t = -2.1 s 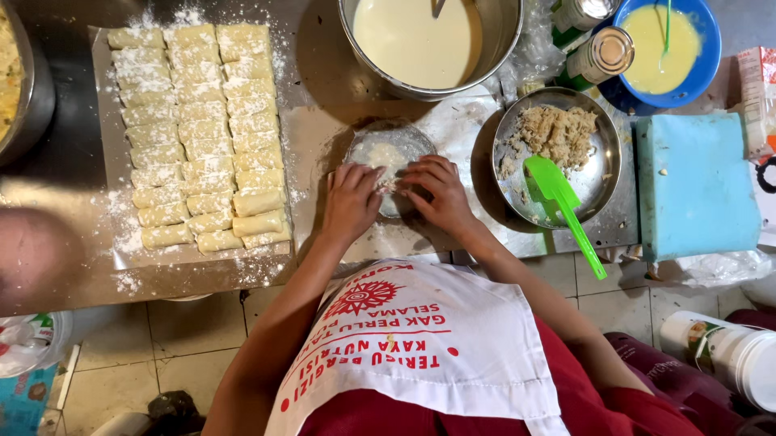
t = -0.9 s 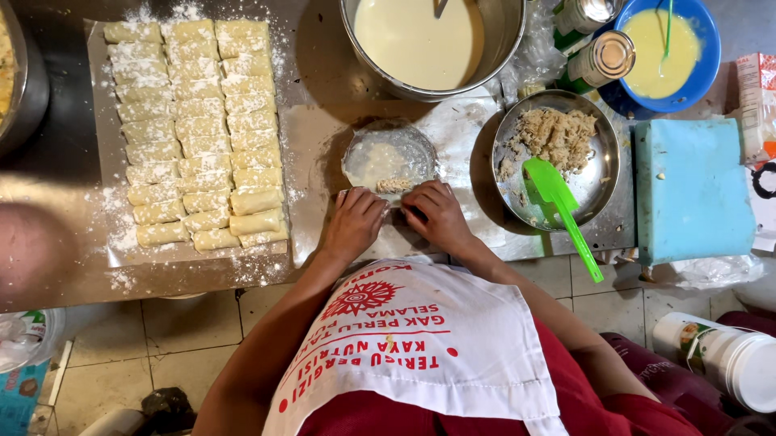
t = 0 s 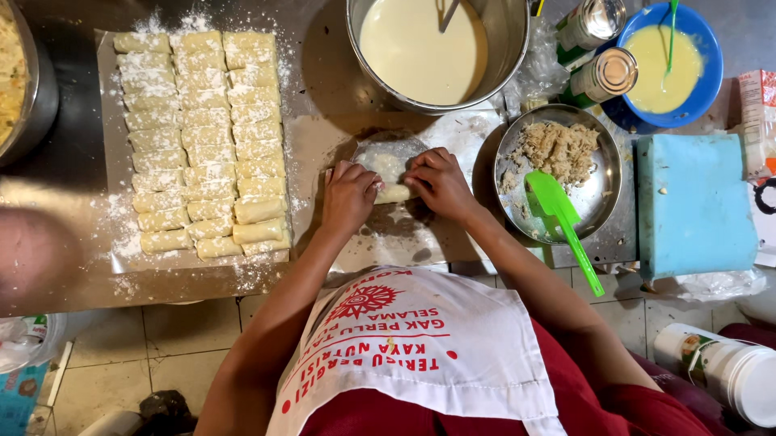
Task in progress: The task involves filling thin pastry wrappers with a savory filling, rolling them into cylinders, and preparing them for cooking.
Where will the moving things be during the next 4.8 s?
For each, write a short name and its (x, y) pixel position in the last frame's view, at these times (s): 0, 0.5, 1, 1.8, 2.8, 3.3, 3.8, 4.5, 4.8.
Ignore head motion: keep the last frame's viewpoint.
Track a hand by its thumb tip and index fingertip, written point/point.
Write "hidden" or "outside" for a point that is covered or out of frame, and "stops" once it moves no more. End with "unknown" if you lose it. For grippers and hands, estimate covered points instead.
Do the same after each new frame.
left hand: (377, 187)/(376, 185) (380, 197)/(383, 186) (377, 213)/(374, 191) (348, 201)/(349, 193) (360, 194)/(360, 190) (358, 192)/(358, 188) (349, 193)/(349, 189) (355, 189)/(357, 185) (343, 174)/(352, 168)
right hand: (405, 178)/(407, 177) (396, 201)/(393, 187) (406, 207)/(409, 184) (362, 204)/(372, 205) (362, 205)/(372, 201) (357, 199)/(370, 199) (355, 201)/(369, 201) (358, 195)/(368, 190) (363, 190)/(367, 193)

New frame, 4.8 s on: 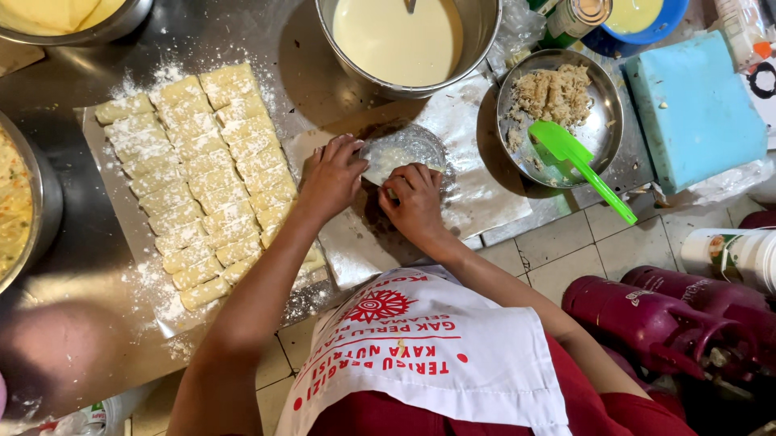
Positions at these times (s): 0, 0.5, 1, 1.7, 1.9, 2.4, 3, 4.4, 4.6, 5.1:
filled pastry wrapper roll: (398, 157) (407, 162) (399, 166) (399, 160) (400, 160) (400, 159) (400, 159) (408, 162) (410, 161) (419, 163)
left hand: (357, 178)/(363, 170) (388, 155)/(391, 153) (364, 169)/(366, 166) (361, 168)/(366, 163) (361, 168)/(366, 164) (363, 166)/(368, 162) (364, 164)/(368, 161) (371, 139)/(367, 132) (370, 139)/(372, 134) (396, 162)/(397, 156)
right hand: (382, 188)/(387, 189) (406, 183)/(411, 184) (377, 203)/(395, 187) (383, 200)/(388, 194) (378, 200)/(379, 199) (372, 189)/(384, 189) (383, 189)/(390, 190) (417, 187)/(413, 177) (448, 179)/(445, 170) (450, 172)/(459, 172)

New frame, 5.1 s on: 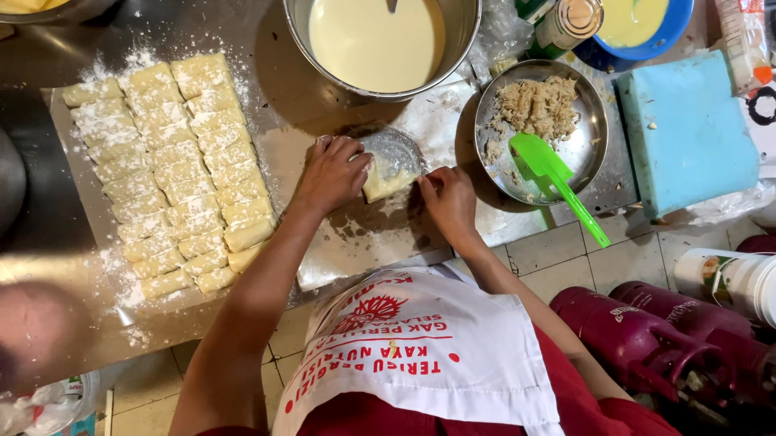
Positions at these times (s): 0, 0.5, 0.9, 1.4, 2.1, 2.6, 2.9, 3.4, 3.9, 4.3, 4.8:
filled pastry wrapper roll: (389, 170) (387, 172) (386, 177) (376, 172) (369, 166) (368, 169) (366, 167) (363, 164) stops
left hand: (365, 167)/(366, 161) (380, 151)/(385, 140) (402, 149)/(414, 150) (374, 155)/(374, 155) (340, 156)/(344, 154) (339, 156)/(346, 149) (357, 182)/(365, 176) (366, 203)/(370, 190) (376, 206)/(371, 189) (374, 195)/(367, 181) (365, 187)/(360, 176)
right hand: (420, 180)/(431, 180) (412, 176)/(420, 174) (408, 186)/(411, 176) (389, 193)/(391, 187) (389, 145)/(381, 140) (372, 139)/(364, 136) (382, 157)/(368, 152) (386, 198)/(381, 183) (389, 203)/(383, 184) (384, 196)/(380, 179) (383, 176)/(377, 166)

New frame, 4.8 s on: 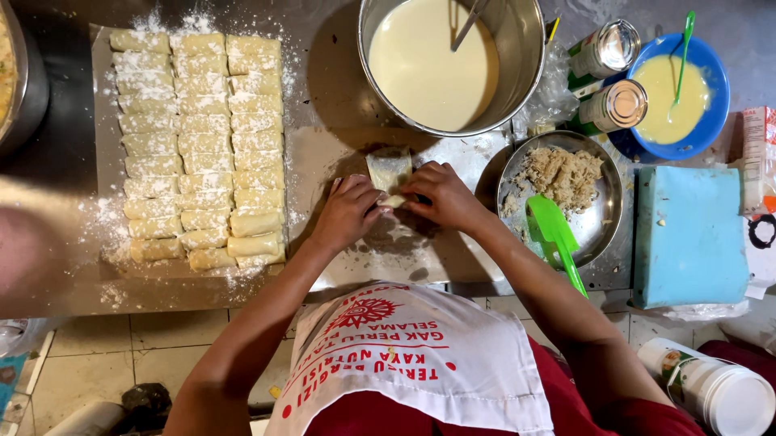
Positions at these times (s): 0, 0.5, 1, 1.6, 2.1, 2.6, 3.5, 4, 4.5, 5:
filled pastry wrapper roll: (390, 182) (391, 179) (390, 180) (390, 180) (392, 176) (386, 173) (385, 173) (389, 167) (385, 156) (384, 152)
left hand: (385, 207)/(383, 196) (379, 205)/(382, 192) (388, 209)/(387, 198) (391, 207)/(386, 189) (377, 179)/(374, 173) (383, 189)/(384, 175) (381, 184)/(377, 170) (381, 176)/(375, 163) (370, 148)/(360, 145) (377, 169)/(373, 149)
right hand: (407, 204)/(403, 192) (403, 201)/(398, 187) (396, 209)/(394, 194) (402, 197)/(397, 183) (405, 170)/(402, 164) (400, 181)/(392, 168) (393, 183)/(391, 166) (395, 177)/(394, 158) (401, 156)/(398, 143) (393, 165)/(389, 140)

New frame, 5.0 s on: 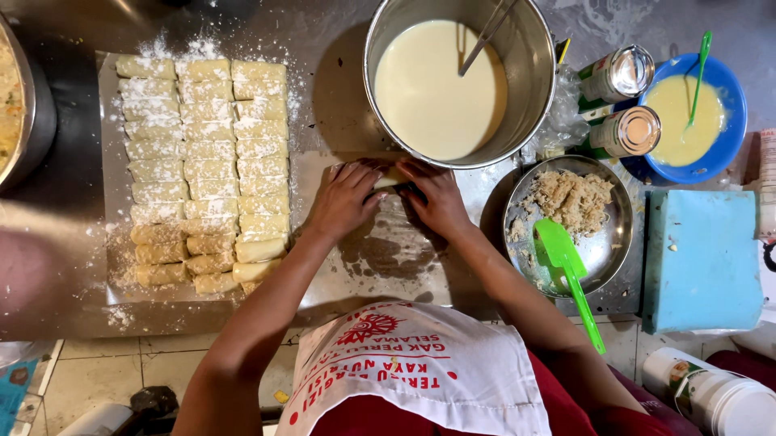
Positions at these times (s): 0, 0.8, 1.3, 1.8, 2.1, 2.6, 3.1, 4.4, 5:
filled pastry wrapper roll: (390, 177) (344, 215) (260, 225) (257, 226) (261, 228) stops
left hand: (383, 193)/(380, 174) (328, 230)/(332, 205) (231, 236)/(231, 217) (232, 233)/(231, 219) (247, 237)/(243, 227) (238, 238)/(243, 228) (287, 262)/(276, 251) outside outside
right hand: (399, 189)/(396, 166) (350, 227)/(351, 210) (267, 234)/(273, 219) (262, 234)/(279, 216) (268, 231)/(279, 217) (291, 238)/(297, 227) (420, 315)/(417, 309) outside outside

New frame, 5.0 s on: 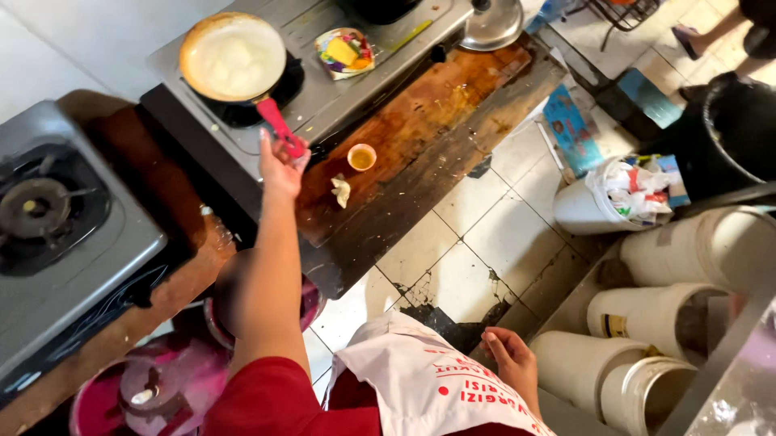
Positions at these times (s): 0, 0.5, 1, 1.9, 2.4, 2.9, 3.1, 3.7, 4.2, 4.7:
frying pan with red handle: (233, 58) (274, 59) (721, 313) outside outside outside outside outside outside outside
thin plain crepe wrapper: (235, 59) (279, 62) (726, 316) hidden hidden outside stops
left hand: (260, 132)/(286, 135) (332, 119)/(330, 145) (581, 387)/(574, 382) outside outside outside outside outside outside outside
right hand: (490, 336)/(485, 332) (510, 369)/(504, 366) outside outside outside outside outside outside outside outside

